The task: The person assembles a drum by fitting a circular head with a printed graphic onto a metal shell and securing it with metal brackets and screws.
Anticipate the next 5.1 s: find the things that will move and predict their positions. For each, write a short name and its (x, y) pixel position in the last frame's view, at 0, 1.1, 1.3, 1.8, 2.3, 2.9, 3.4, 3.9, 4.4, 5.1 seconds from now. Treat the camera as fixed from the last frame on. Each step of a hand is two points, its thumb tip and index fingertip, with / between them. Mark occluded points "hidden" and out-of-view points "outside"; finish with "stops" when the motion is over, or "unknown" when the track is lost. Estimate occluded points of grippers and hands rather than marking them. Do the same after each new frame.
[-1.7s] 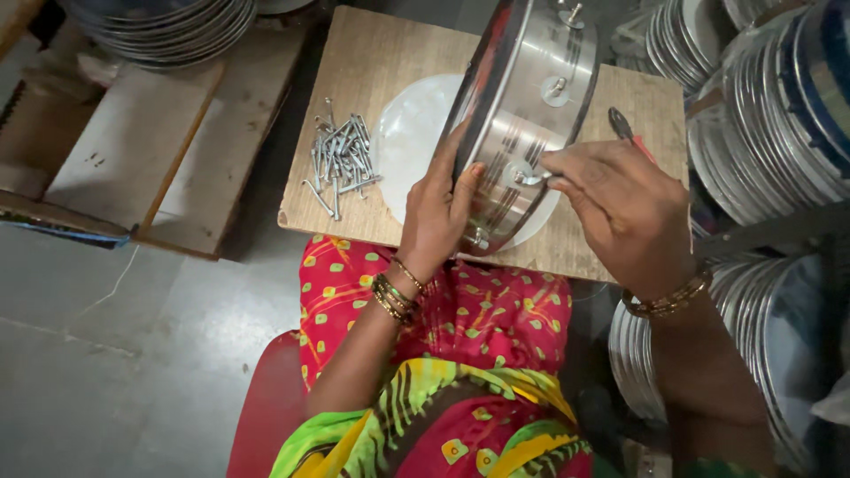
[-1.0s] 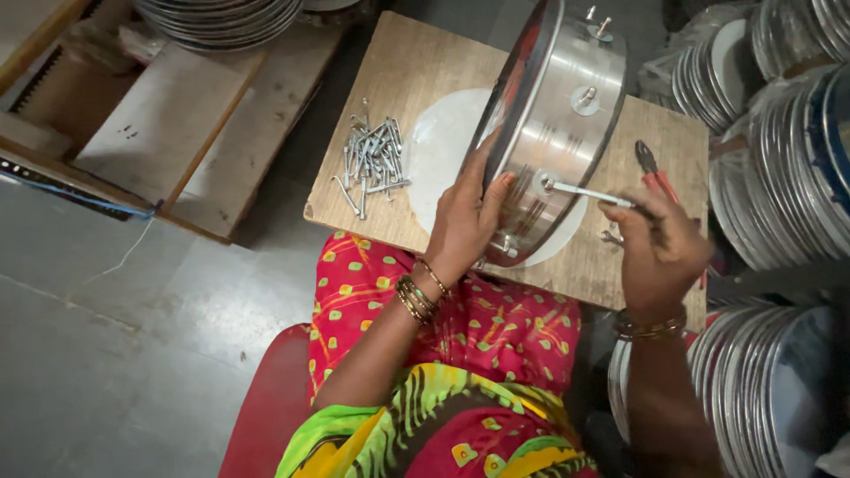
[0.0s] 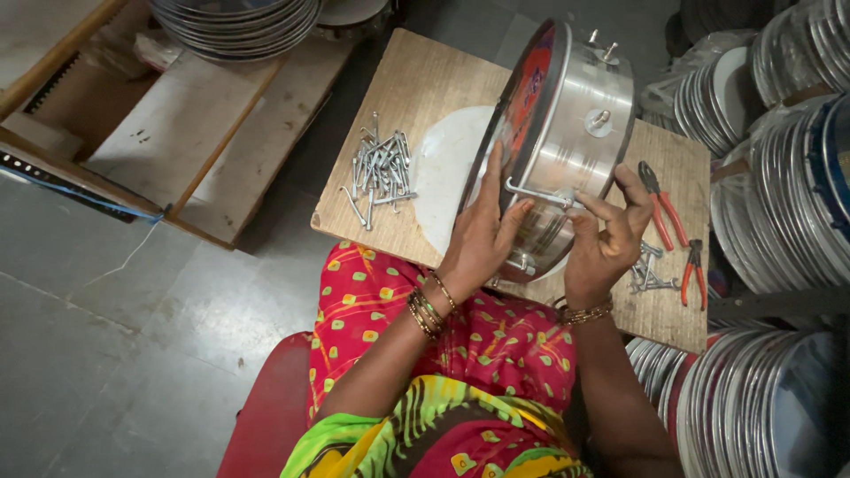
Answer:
steel drum shell with printed head: (555, 146) (553, 141) (552, 144) (553, 141) (558, 145) (561, 151) (564, 154) (568, 155) (573, 159) (582, 165)
left hand: (527, 203)/(491, 140) (521, 192)/(526, 180) (520, 193)/(526, 180) (519, 193)/(526, 178) (525, 193)/(529, 179) (531, 200)/(507, 168) (519, 192)/(509, 169) (516, 182)/(506, 178) (519, 177)/(508, 177) (525, 197)/(517, 177)
right hand: (567, 206)/(578, 196) (579, 202)/(578, 182) (581, 203)/(589, 181) (568, 208)/(592, 165) (585, 209)/(598, 181) (582, 202)/(588, 186) (584, 202)/(591, 194) (581, 206)/(594, 198) (574, 217)/(591, 205) (573, 224)/(591, 215)

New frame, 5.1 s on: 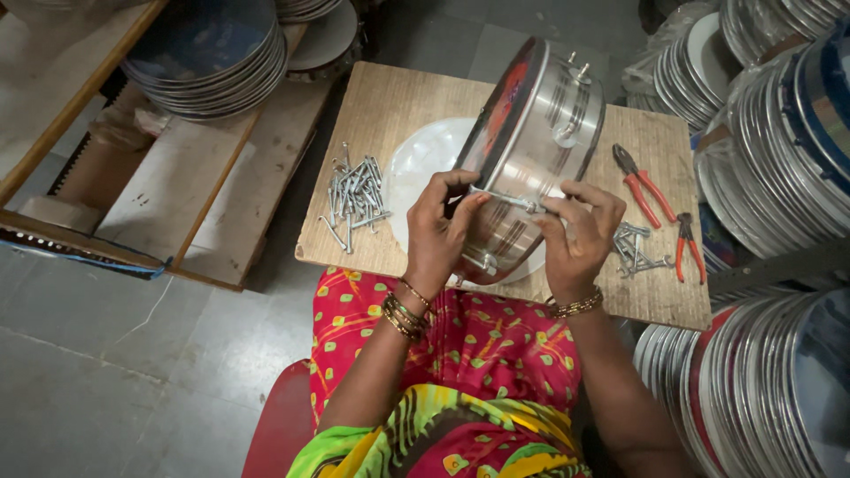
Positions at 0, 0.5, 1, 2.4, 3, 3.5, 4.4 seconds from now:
steel drum shell with printed head: (529, 157) (530, 159) (527, 159) (524, 149) (507, 186) stops
metal hook bolt: (506, 198) (505, 200) (504, 207) (507, 196) (503, 175) (503, 181) (503, 182)
metal hook bolt: (478, 263) (472, 264) (472, 272) (500, 263) (495, 266) (500, 273) (503, 276)
left hand: (481, 194)/(470, 176) (478, 189)/(469, 178) (472, 190)/(470, 190) (487, 220)/(464, 173) (476, 206)/(450, 152) (490, 218)/(457, 157) (490, 218)/(454, 159)
right hand: (534, 213)/(547, 202) (527, 220)/(539, 210) (527, 223)/(538, 213) (611, 171)/(619, 140) (547, 211)/(551, 182) (543, 188)/(549, 182) (538, 184)/(544, 180)

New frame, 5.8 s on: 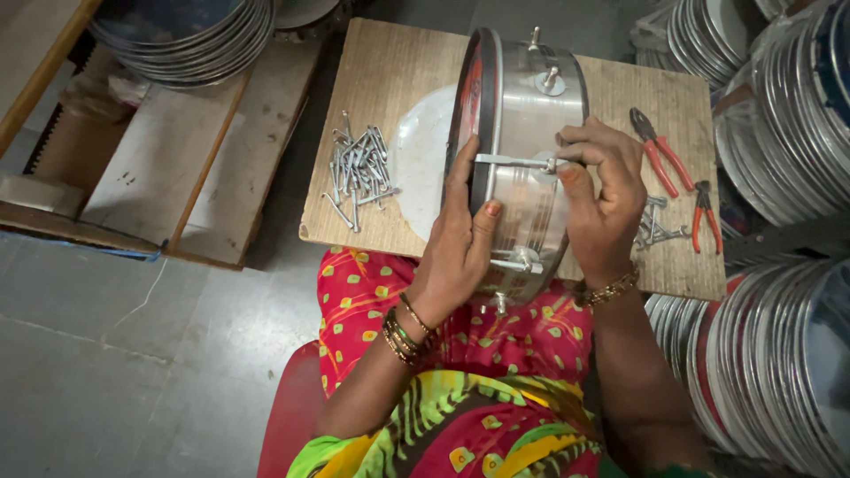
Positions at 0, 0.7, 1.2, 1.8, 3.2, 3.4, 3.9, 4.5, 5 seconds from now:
metal hook bolt: (518, 162) (518, 163) (518, 162) (518, 165) (513, 143) (513, 145) (515, 144) stops
metal hook bolt: (514, 264) (517, 266) (515, 266) (517, 270) (492, 243) (500, 246) (495, 247) stops
left hand: (496, 201)/(467, 140) (497, 203)/(472, 146) (497, 203)/(469, 146) (498, 205)/(471, 147) (449, 173)/(442, 117) (465, 219)/(451, 192) (456, 238)/(453, 230) (460, 237)/(452, 226) (459, 236)/(450, 224)
right hand: (558, 163)/(565, 154) (556, 166)/(562, 160) (558, 168)/(564, 160) (560, 163)/(561, 160) (548, 145)/(553, 136) (550, 145)/(554, 137) (549, 163)/(563, 145) (519, 256)/(541, 247) (521, 251)/(533, 243)

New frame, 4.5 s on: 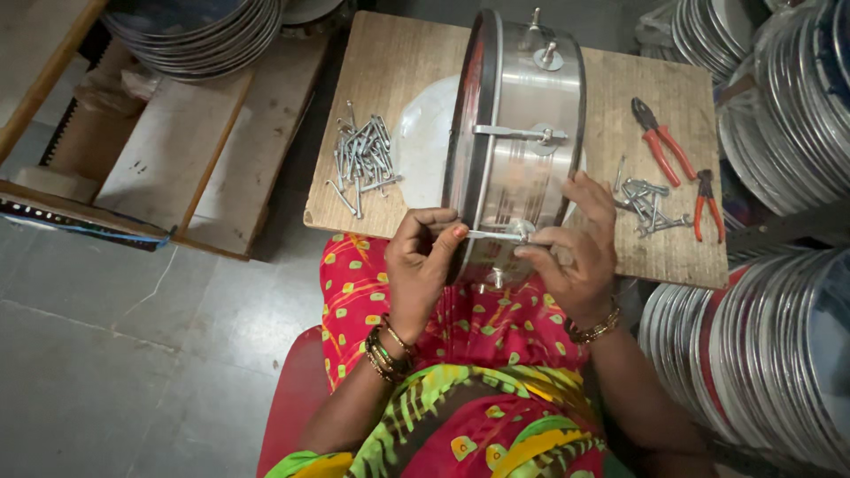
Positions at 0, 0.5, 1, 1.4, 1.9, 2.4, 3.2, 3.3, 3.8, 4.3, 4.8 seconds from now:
metal hook bolt: (494, 235) (491, 234) (489, 235) (488, 233) (488, 232) (491, 234) (498, 233) (504, 230) (510, 235) (514, 244) (512, 245)
left hand: (459, 229)/(451, 217) (458, 227)/(449, 215) (456, 240)/(450, 223) (455, 238)/(448, 221) (457, 234)/(448, 215) (460, 233)/(451, 211) (468, 229)/(451, 197) (476, 215)/(449, 172) (499, 162)/(471, 107) (502, 170)/(471, 112) (497, 172)/(466, 117)
right hand: (517, 247)/(539, 237) (520, 242)/(532, 233) (516, 248)/(535, 236) (522, 241)/(536, 236) (520, 241)/(537, 239) (526, 241)/(537, 239) (522, 242)/(537, 231) (527, 245)/(543, 225) (547, 150)/(563, 126) (555, 154)/(561, 139) (550, 154)/(560, 139)

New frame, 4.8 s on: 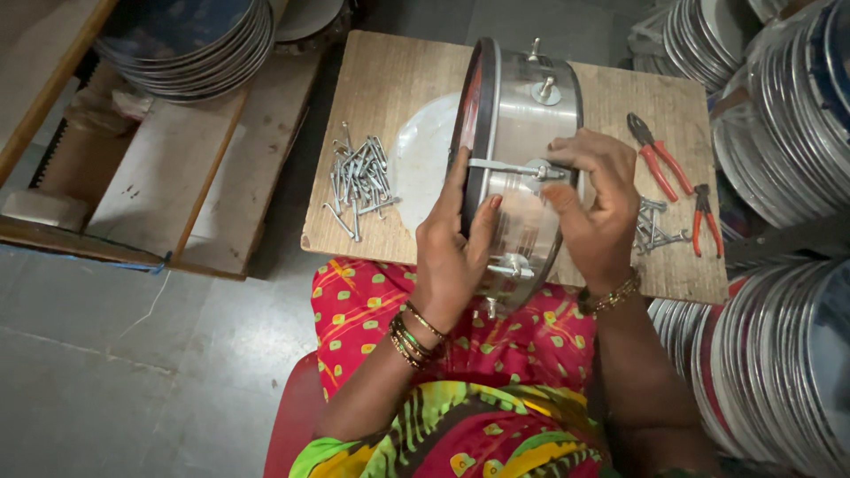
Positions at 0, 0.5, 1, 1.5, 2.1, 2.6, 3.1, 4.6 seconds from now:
steel drum shell with printed head: (514, 173) (515, 176) (525, 183) (525, 189) (538, 187) (533, 181) (540, 186) (526, 215)
metal hook bolt: (513, 167) (515, 171) (524, 175) (506, 229) (503, 254) (501, 254) (511, 252) (516, 258)
metal hook bolt: (509, 271) (510, 273) (521, 275) (491, 309) (507, 310) (510, 304) (506, 309) (481, 339)
metal hook bolt: hidden hidden hidden hidden hidden hidden (678, 195) (527, 207)
left hand: (491, 199)/(459, 145) (495, 202)/(462, 149) (505, 203)/(475, 147) (492, 168)/(472, 126) (488, 179)/(473, 149) (484, 182)/(467, 151) (496, 182)/(482, 142) (499, 198)/(495, 187)
right hand: (544, 179)/(553, 164) (546, 178)/(556, 167) (556, 180)/(561, 167) (533, 236)/(538, 220) (702, 254)/(703, 248) (650, 223)/(660, 216) (686, 189)/(683, 177) (568, 219)/(567, 195)

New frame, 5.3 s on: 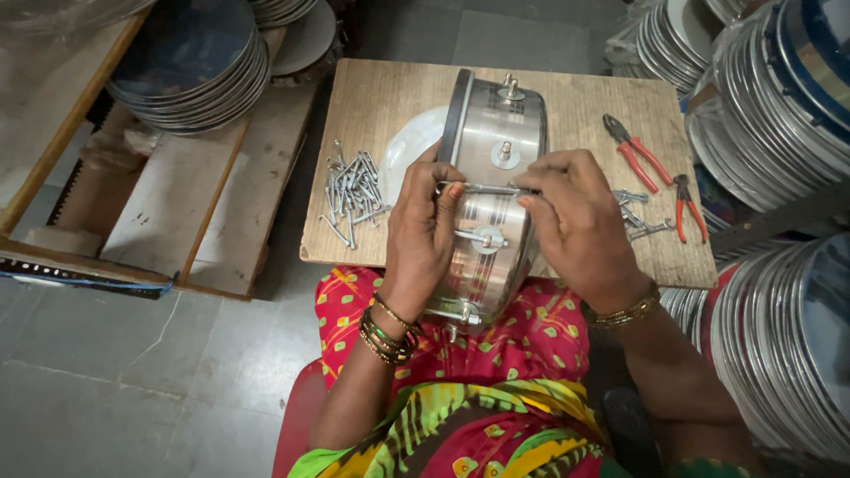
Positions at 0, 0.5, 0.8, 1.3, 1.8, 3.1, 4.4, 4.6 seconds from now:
small metal nut: (514, 190) (517, 191) (521, 193) (521, 193) (523, 195) (532, 201) (575, 136) (553, 113)
left hand: (459, 183)/(452, 155) (458, 184)/(454, 166) (462, 184)/(457, 176) (464, 184)/(459, 177) (464, 186)/(460, 177) (468, 186)/(463, 176) (447, 175)/(447, 175) (448, 171)/(447, 169)
right hand: (527, 198)/(519, 174) (531, 201)/(526, 173) (529, 205)/(527, 173) (533, 204)/(524, 176) (534, 203)/(522, 181) (539, 207)/(530, 190) (564, 143)/(576, 127) (552, 122)/(553, 108)

